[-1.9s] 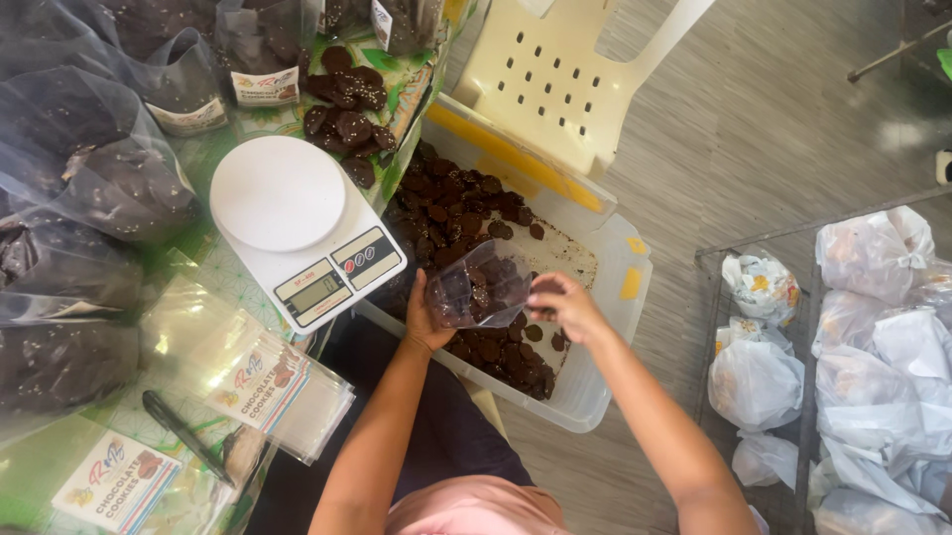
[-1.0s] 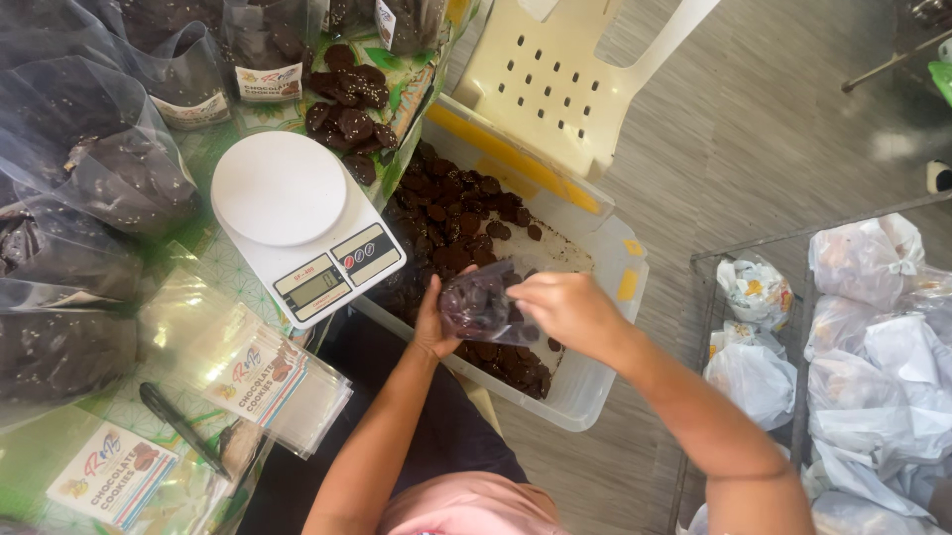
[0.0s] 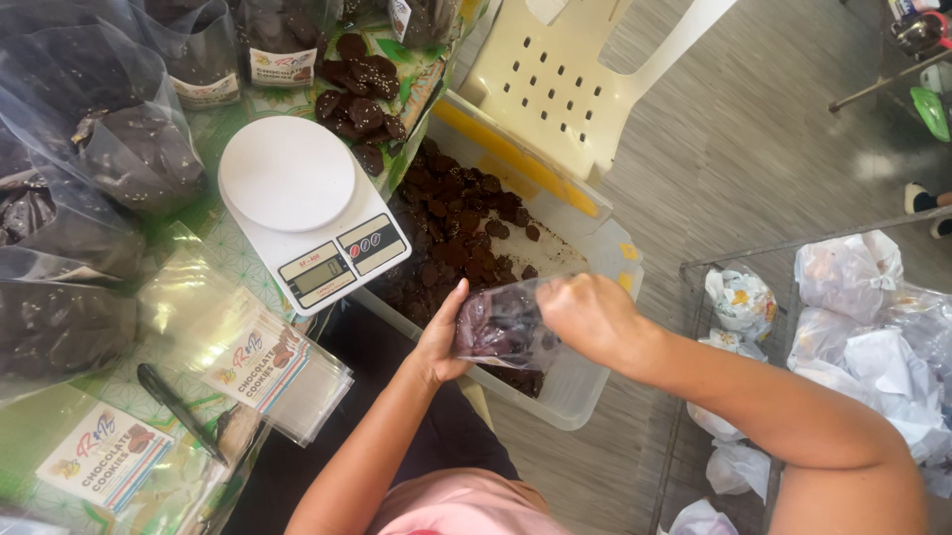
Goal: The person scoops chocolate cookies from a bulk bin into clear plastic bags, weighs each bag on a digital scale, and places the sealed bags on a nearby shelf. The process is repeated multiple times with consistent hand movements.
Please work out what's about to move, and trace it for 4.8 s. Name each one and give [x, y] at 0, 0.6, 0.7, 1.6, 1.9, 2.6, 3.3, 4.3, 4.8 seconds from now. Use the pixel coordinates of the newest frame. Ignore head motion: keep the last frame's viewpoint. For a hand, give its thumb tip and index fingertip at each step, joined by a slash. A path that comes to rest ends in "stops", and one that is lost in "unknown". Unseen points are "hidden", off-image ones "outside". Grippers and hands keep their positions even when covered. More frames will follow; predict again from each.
clear plastic bag of chocolate cookies: [503, 325] [503, 330] [501, 328] [503, 322] [486, 315] [464, 319] [269, 137] [245, 147] [292, 155]
left hand: [464, 279]/[507, 296] [463, 282]/[508, 298] [458, 283]/[503, 299] [455, 282]/[502, 293] [437, 285]/[490, 296] [392, 287]/[479, 286] [378, 290]/[426, 285] stops
right hand: [561, 307]/[557, 297] [528, 320]/[539, 314] [540, 312]/[542, 307] [514, 322]/[526, 309] [537, 365]/[535, 324] [505, 372]/[517, 355] [305, 177]/[316, 151] [334, 142]/[325, 130] [339, 134]/[328, 130]

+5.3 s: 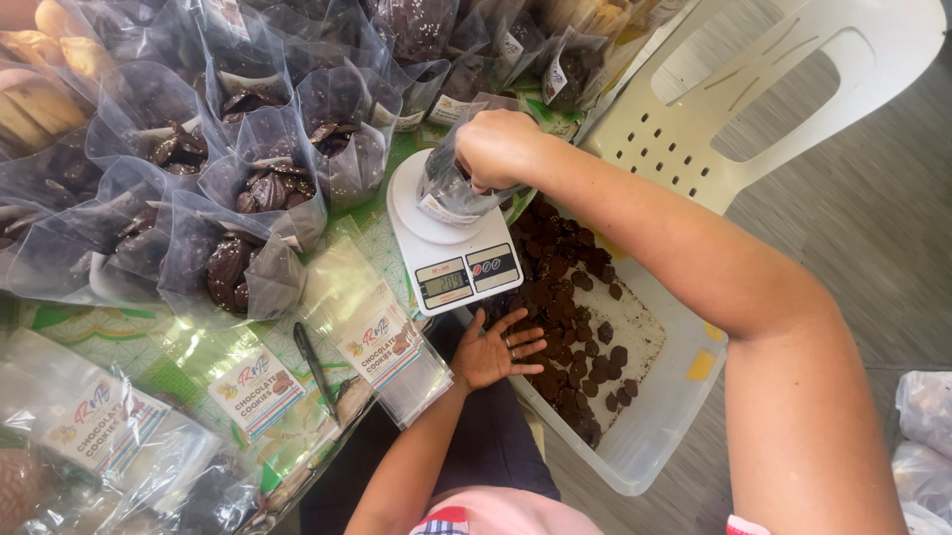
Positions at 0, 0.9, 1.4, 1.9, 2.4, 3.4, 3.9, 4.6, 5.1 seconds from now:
clear plastic bag of chocolate cookies: [463, 175] [487, 165] [487, 165] [497, 155] outside [142, 39] [171, 61] stops
empty clear plastic bag with label: [375, 336] [375, 336] [375, 336] [375, 336] [375, 336] [364, 320] [430, 331] [566, 420] [585, 430]
left hand: [479, 309]/[524, 312] [476, 308]/[520, 307] [536, 360]/[546, 342] [432, 393]/[411, 338] [409, 382]/[377, 324] [409, 366]/[361, 301] [469, 395]/[445, 351] [551, 368]/[557, 399] [568, 374]/[567, 414]
right hand: [488, 184]/[482, 174] [703, 227]/[770, 30] [507, 225]/[523, 190] [498, 18]/[536, 43] outside [82, 8]/outside [462, 338]/[452, 323] [596, 409]/[597, 432] [606, 441]/[598, 456]

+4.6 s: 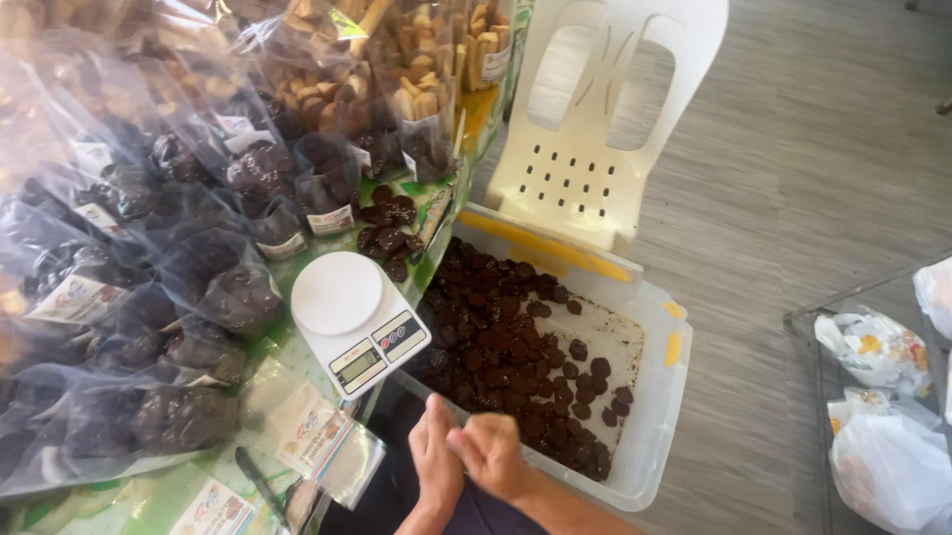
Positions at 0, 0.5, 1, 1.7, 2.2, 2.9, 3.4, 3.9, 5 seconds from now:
empty clear plastic bag with label: [454, 446] [468, 449] [492, 432] [513, 451] [503, 430] [528, 371] [509, 373] [505, 418] [552, 489]
left hand: [437, 402]/[453, 429] [445, 402]/[462, 440] [494, 420]/[487, 412] [501, 429]/[500, 413] [505, 437]/[495, 420] [501, 387]/[508, 353] [518, 417]/[546, 373] [543, 462]/[559, 422] [521, 432]/[525, 393]
right hand: [458, 425]/[478, 447] [467, 452]/[482, 469] [502, 430]/[505, 402] [513, 435]/[509, 409] [510, 426]/[514, 389] [551, 390]/[545, 360] [508, 400]/[503, 379] [471, 421]/[472, 396] [502, 463]/[480, 465]

